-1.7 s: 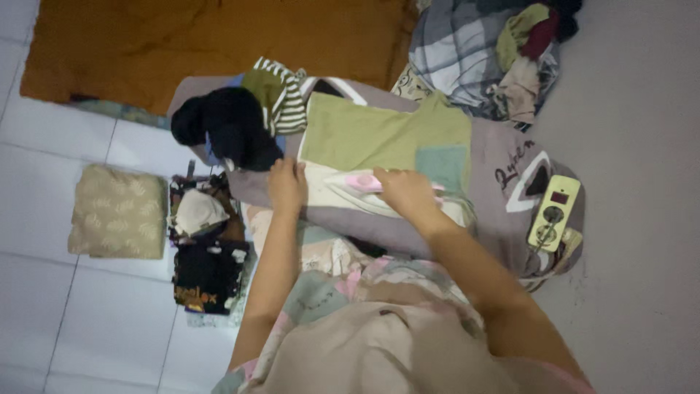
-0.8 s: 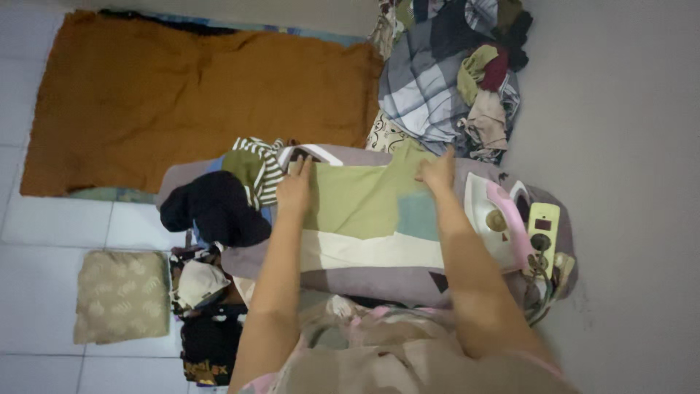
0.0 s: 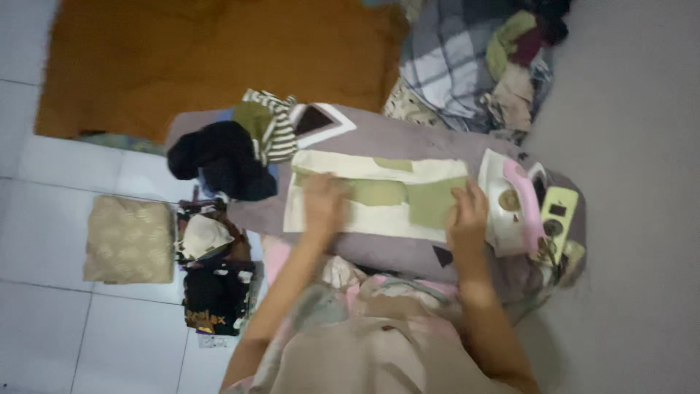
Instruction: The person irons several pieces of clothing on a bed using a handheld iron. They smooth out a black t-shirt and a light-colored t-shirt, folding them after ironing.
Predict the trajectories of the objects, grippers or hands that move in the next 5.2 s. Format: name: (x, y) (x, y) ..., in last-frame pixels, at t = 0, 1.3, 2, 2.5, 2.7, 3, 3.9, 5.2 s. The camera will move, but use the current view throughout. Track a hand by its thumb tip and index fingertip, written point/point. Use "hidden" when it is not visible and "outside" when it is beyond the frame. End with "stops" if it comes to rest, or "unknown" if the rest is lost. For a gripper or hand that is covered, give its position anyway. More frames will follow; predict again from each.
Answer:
pink and white iron: (510, 204) (510, 204) (508, 194) (481, 179) (427, 196) (435, 189) (515, 203) (521, 209)
cream and green t-shirt: (377, 197) (389, 203) (383, 195) (369, 195) (354, 195) (349, 196) (434, 196) (400, 189)
left hand: (344, 198)/(344, 182) (321, 179)/(321, 163) (346, 179)/(339, 154) (377, 194)/(370, 163) (382, 199)/(371, 167) (376, 196)/(359, 164) (414, 178)/(404, 157) (354, 174)/(348, 166)
right hand: (454, 206)/(454, 188) (411, 212)/(426, 183) (476, 191)/(513, 167) (489, 180)/(506, 170) (431, 189)/(449, 179) (441, 184)/(456, 174) (530, 197)/(548, 195) (527, 197)/(553, 197)

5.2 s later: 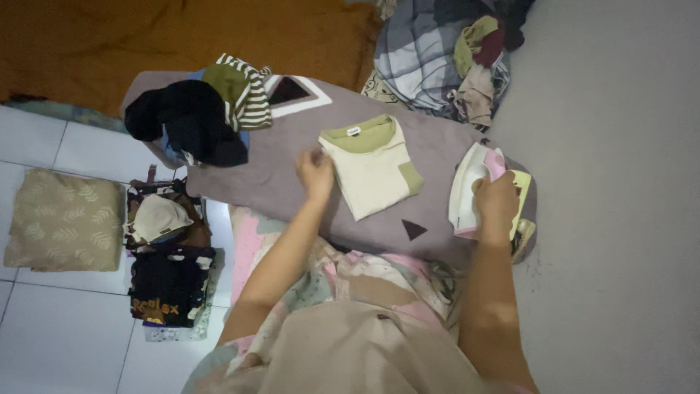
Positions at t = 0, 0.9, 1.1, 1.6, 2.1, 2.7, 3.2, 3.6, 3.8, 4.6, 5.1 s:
pink and white iron: (478, 188) (483, 193) (483, 193) (483, 193) (475, 185) (404, 146) (413, 197) (367, 168) (366, 178) (405, 176) (390, 164)
left hand: (324, 156)/(318, 149) (378, 116)/(384, 111) (370, 118)/(371, 108) (329, 146)/(317, 150) (322, 143)/(318, 134) (321, 146)/(319, 141) (324, 143)/(322, 139) (296, 141)/(296, 135) (293, 145)/(295, 142) (349, 174)/(342, 175) (301, 159)/(304, 161)
right hand: (484, 177)/(505, 177) (413, 187)/(421, 186) (412, 183)/(426, 172) (380, 190)/(388, 166) (480, 178)/(499, 179) (406, 135)/(421, 134) (417, 193)/(434, 185) (371, 163)/(385, 154) (368, 173)/(383, 164) (413, 166)/(425, 157) (392, 169)/(409, 164)

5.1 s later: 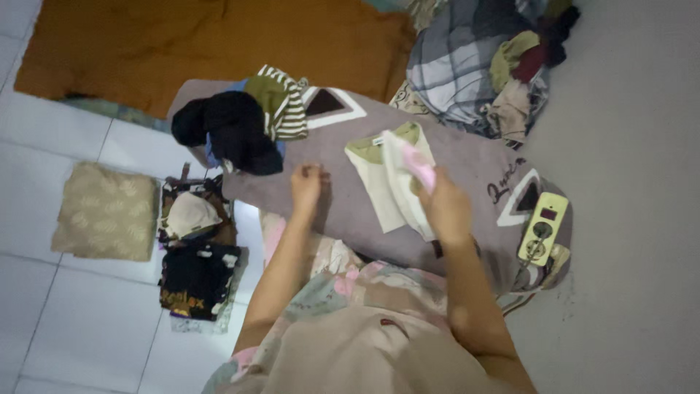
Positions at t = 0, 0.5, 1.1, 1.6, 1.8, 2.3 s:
pink and white iron: (411, 181) (418, 173) (491, 214) stops
cream and green t-shirt: (385, 175) (385, 175) (379, 183) (318, 197) (233, 252) (151, 281)
left hand: (320, 170)/(323, 171) (342, 188)/(345, 190) (365, 189)/(365, 176) (289, 207)/(292, 194) (213, 251)/(213, 234) (126, 311)/(117, 301)
right hand: (414, 186)/(430, 181) (426, 165)/(432, 148) (413, 183)/(431, 169) (361, 203)/(354, 205) (357, 200)/(349, 207) (355, 193)/(349, 200)

